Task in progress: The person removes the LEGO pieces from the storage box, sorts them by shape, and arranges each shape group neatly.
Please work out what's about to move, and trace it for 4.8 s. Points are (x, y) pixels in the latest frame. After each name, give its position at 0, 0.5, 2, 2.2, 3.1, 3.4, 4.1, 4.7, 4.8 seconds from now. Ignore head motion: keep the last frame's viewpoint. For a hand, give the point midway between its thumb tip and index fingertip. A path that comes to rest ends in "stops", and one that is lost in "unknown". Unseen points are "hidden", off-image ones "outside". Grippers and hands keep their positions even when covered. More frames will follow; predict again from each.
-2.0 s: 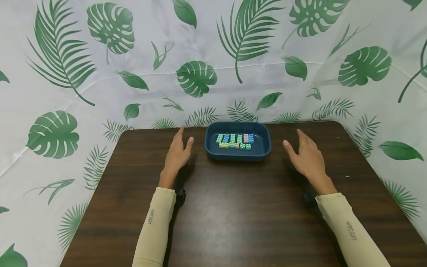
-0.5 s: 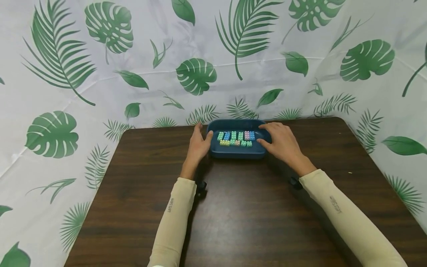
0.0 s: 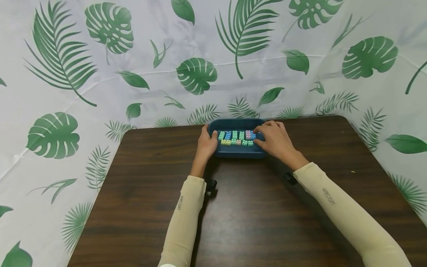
small green square LEGO brick: (250, 143) (250, 143) (248, 141) (238, 144) (224, 175) (224, 179) stops
right hand: (256, 137) (252, 140) (246, 140) (239, 145) (225, 176) (226, 180) (232, 163) (242, 137) (243, 137)

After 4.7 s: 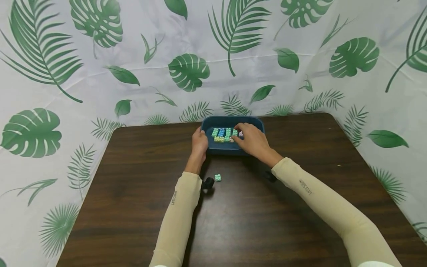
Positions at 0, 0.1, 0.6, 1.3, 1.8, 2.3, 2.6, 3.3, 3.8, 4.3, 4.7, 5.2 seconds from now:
small green square LEGO brick: hidden hidden hidden (236, 140) (236, 138) (231, 140) (230, 150) (230, 171) (229, 174) stops
right hand: (235, 134) (236, 134) (236, 137) (237, 140) (237, 137) (231, 141) (230, 152) (230, 171) (229, 175) (229, 175) (230, 171) (233, 156)

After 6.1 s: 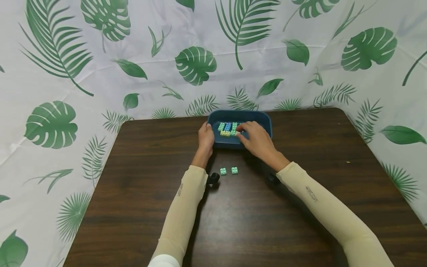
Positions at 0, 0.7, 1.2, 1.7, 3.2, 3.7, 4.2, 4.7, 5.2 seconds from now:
small pale pink square LEGO brick: (238, 133) (238, 133) (238, 133) (238, 134) (238, 134) (245, 147) (248, 159) (247, 168) (247, 169)
right hand: (239, 133) (237, 130) (237, 131) (237, 133) (238, 134) (243, 148) (247, 161) (248, 168) (247, 170)

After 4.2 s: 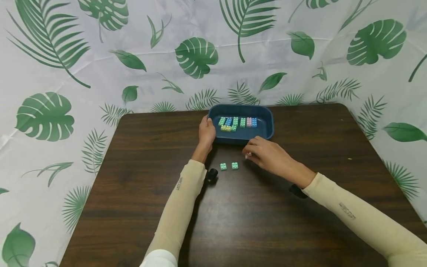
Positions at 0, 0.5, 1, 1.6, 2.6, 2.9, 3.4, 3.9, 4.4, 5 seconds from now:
small pale pink square LEGO brick: (248, 156) (247, 164) stops
right hand: (248, 157) (248, 165) (247, 166) (245, 160) (242, 124) (238, 123) (235, 127) (233, 128) (233, 129) (241, 126)

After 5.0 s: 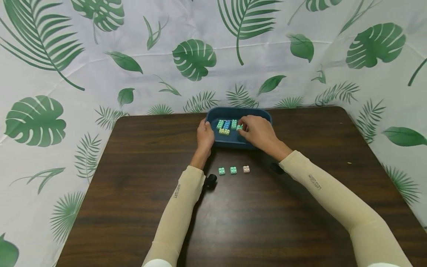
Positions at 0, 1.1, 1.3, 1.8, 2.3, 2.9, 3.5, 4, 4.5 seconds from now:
small green square LEGO brick: (240, 128) (257, 164) (259, 165) (259, 168) stops
right hand: (240, 129) (258, 165) (260, 167) (260, 169) (259, 168) (251, 150) (232, 132) (227, 130) (226, 130)

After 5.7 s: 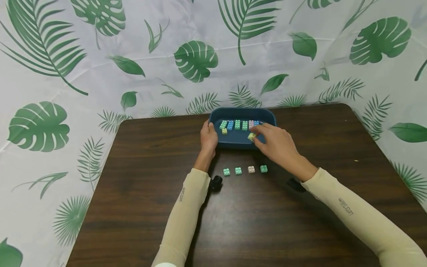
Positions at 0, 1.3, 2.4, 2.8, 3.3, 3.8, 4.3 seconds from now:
small yellow square LEGO brick: (252, 136) (276, 167) stops
right hand: (254, 137) (278, 167) (257, 148) (233, 130) (226, 127) (225, 129) (225, 131)

